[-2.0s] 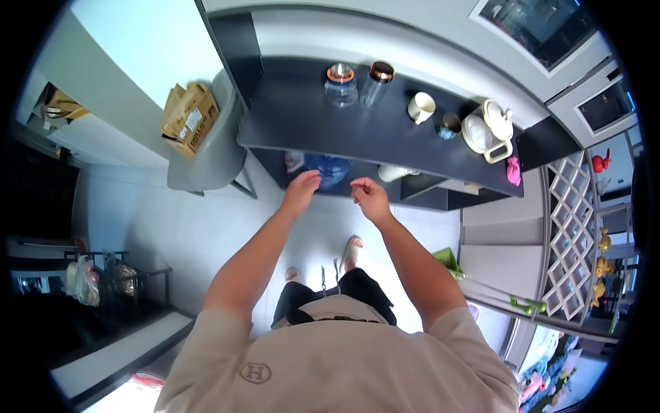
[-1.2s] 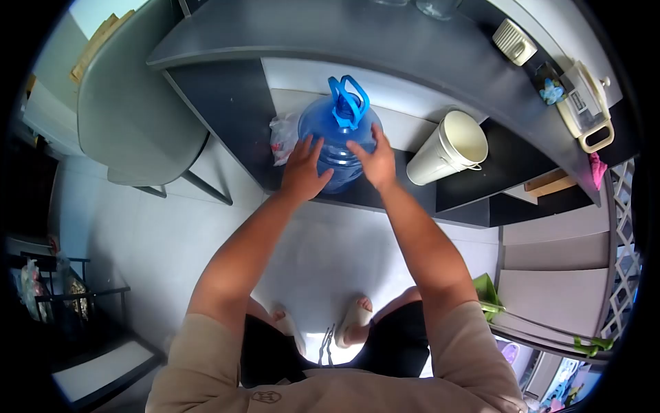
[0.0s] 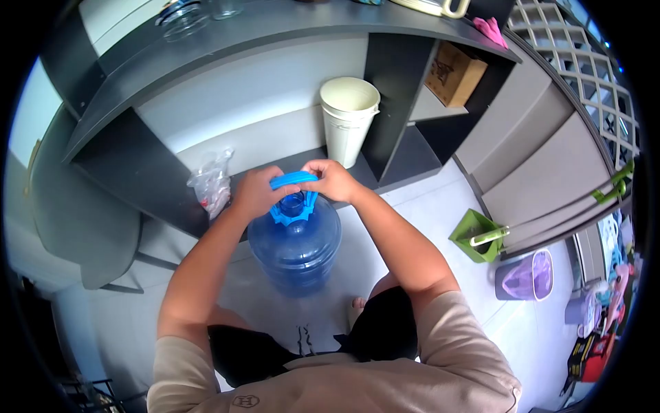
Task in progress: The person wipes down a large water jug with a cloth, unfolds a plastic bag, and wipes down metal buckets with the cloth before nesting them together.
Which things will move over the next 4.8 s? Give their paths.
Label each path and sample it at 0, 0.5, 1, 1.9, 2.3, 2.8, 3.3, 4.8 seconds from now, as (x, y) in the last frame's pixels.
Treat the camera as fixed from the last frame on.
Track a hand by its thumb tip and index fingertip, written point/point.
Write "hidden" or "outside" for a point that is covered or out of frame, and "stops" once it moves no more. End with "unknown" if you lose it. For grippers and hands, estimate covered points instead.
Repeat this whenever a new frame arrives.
large blue water jug: (295, 240) (336, 225) (334, 222) (320, 226) (316, 195) hidden hidden outside
left hand: (296, 191)/(279, 183) (343, 197)/(340, 173) (329, 245)/(302, 211) (309, 188)/(312, 195) (314, 88)/(323, 107) unknown
right hand: (301, 188)/(302, 182) (348, 205)/(353, 199) (336, 195)/(346, 197) (297, 213)/(316, 199) (297, 133)/(330, 123) unknown

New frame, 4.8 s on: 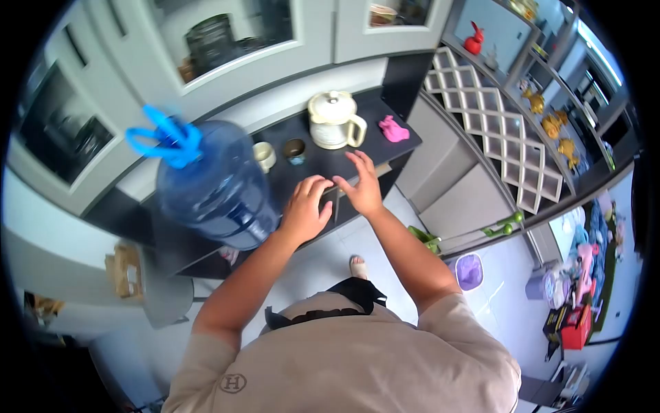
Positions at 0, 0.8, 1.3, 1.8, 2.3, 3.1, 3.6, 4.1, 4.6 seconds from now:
pink cloth: (393, 129) (391, 124) (387, 104) (313, 168) (221, 144) (231, 161) (223, 167) (210, 186) (236, 143)
left hand: (328, 204)/(329, 183) (398, 136)/(392, 117) (395, 129)/(391, 128) (335, 156)/(334, 161) (212, 171)/(159, 171) (215, 182)/(165, 166) (216, 190)/(166, 167) (188, 178)/(168, 169) (208, 182)/(167, 164)
right hand: (336, 179)/(349, 154) (401, 130)/(402, 126) (407, 66)/(405, 64) (324, 165)/(310, 146) (223, 174)/(214, 147) (230, 168)/(218, 149) (229, 184)/(209, 166) (219, 208)/(193, 200) (220, 145)/(213, 124)

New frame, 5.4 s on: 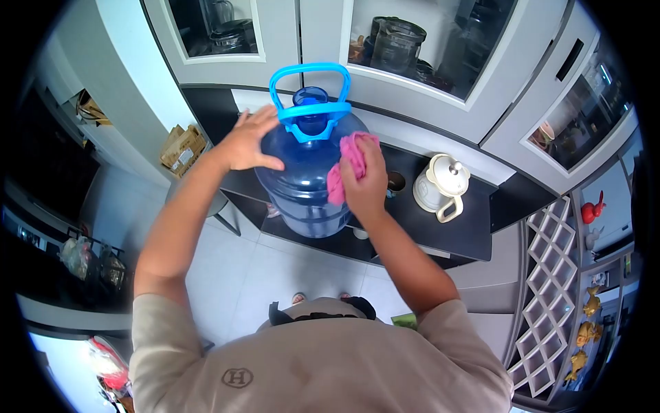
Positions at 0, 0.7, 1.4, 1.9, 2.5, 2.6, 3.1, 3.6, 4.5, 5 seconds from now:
large blue water jug: (310, 169) (318, 166) (329, 171) (334, 174) (327, 165) (323, 163) (323, 165) (318, 170) (306, 173) (301, 170)
pink cloth: (350, 163) (361, 145) (361, 156) (379, 144) (349, 176) (338, 177) (334, 170) (350, 166) (347, 175) (337, 163)
left hand: (279, 171)/(284, 115) (335, 158)/(286, 110) (325, 176)/(294, 111) (335, 166)/(312, 114) (317, 152)/(300, 117) (329, 147)/(294, 116) (315, 167)/(301, 116) (288, 167)/(283, 111) (297, 152)/(291, 109) (311, 153)/(268, 116)
right hand: (343, 161)/(356, 140) (359, 145)/(364, 125) (362, 150)/(368, 130) (377, 142)/(372, 120) (342, 185)/(345, 156) (335, 187)/(336, 159) (335, 170)/(326, 151) (345, 175)/(343, 153) (346, 180)/(344, 158) (340, 158)/(340, 135)

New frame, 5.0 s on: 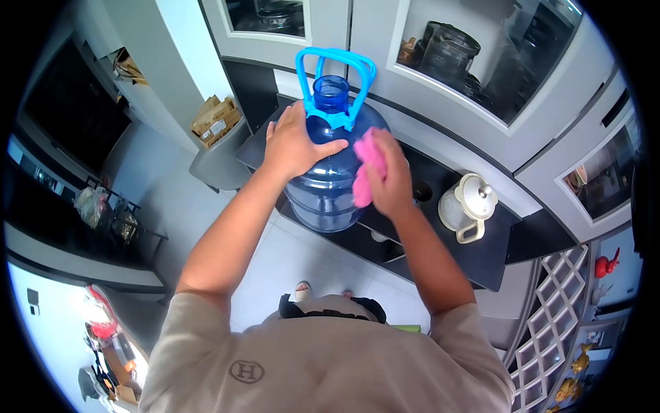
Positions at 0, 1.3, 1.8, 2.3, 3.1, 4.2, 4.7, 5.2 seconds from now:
large blue water jug: (330, 163) (329, 162) (323, 169) (318, 183) (278, 222) (217, 232) (255, 227) (261, 260)
pink cloth: (368, 163) (377, 131) (361, 170) (358, 166) (338, 190) (320, 193) (261, 191) (281, 186)
left hand: (344, 148)/(306, 102) (324, 150)/(315, 109) (341, 120)/(282, 42) (297, 90)/(285, 73) (162, 225)/(158, 226) (136, 244)/(130, 244) (162, 241)/(157, 240) (175, 259)/(165, 265)
right hand: (373, 159)/(377, 136) (379, 121)/(376, 109) (362, 166)/(376, 145) (359, 156)/(358, 137) (333, 177)/(324, 165) (323, 187)/(324, 176) (263, 211)/(257, 201) (263, 192)/(256, 177)

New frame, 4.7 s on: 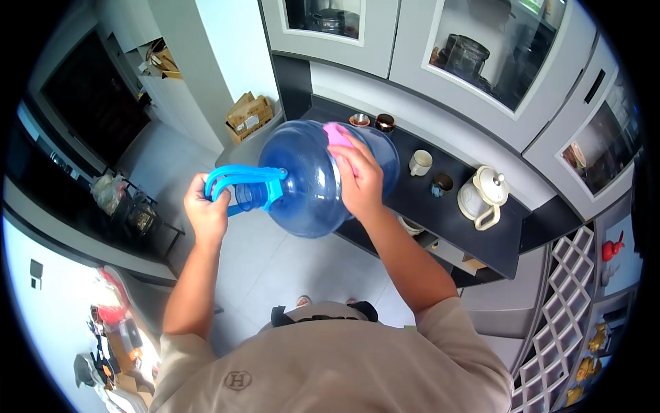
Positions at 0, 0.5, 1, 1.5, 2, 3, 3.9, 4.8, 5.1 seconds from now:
large blue water jug: (322, 178) (338, 192) (307, 234) (294, 188) (337, 152) (364, 139) (352, 115) (362, 117) (365, 117)
pink cloth: (338, 138) (358, 133) (374, 209) (363, 178) (397, 143) (390, 118) (384, 171) (393, 160) (398, 122)
left hand: (225, 186)/(220, 185) (249, 191)/(239, 195) (188, 138)/(185, 158) (201, 116)/(196, 123) (272, 104)/(268, 98) (354, 49)/(349, 65) (352, 122)/(338, 82) (366, 141)/(360, 98) (361, 142)/(359, 99)
right hand: (338, 156)/(334, 147) (343, 136)/(337, 126) (354, 196)/(350, 198) (359, 184)/(357, 176) (393, 143)/(396, 132) (383, 128)/(382, 117) (390, 165)/(390, 160) (405, 149)/(402, 142) (391, 131)/(397, 120)

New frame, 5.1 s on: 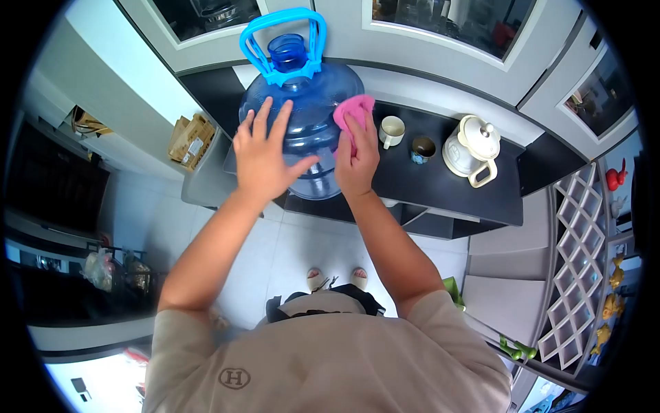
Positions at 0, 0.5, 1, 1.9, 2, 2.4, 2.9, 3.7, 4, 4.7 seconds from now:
large blue water jug: (305, 126) (298, 128) (295, 126) (290, 125) (289, 126) (290, 127) (289, 126) (294, 119) (290, 120) (284, 127)
pink cloth: (352, 116) (354, 106) (349, 120) (324, 126) (329, 125) (312, 128) (346, 142) (348, 157) (332, 161) (340, 155)
left hand: (312, 159)/(289, 105) (290, 157)/(283, 109) (289, 154)/(284, 108) (278, 150)/(268, 107) (268, 132)/(248, 88) (285, 134)/(259, 96) (278, 130)/(256, 86) (274, 126)/(255, 84) (284, 126)/(252, 86) (254, 119)/(248, 90)
right hand: (346, 132)/(350, 113) (333, 104)/(334, 85) (339, 97)/(338, 77) (336, 96)/(335, 78) (345, 90)/(343, 75) (293, 146)/(291, 117) (357, 110)/(346, 103) (353, 130)/(340, 127) (340, 138)/(342, 125) (352, 130)/(344, 120)

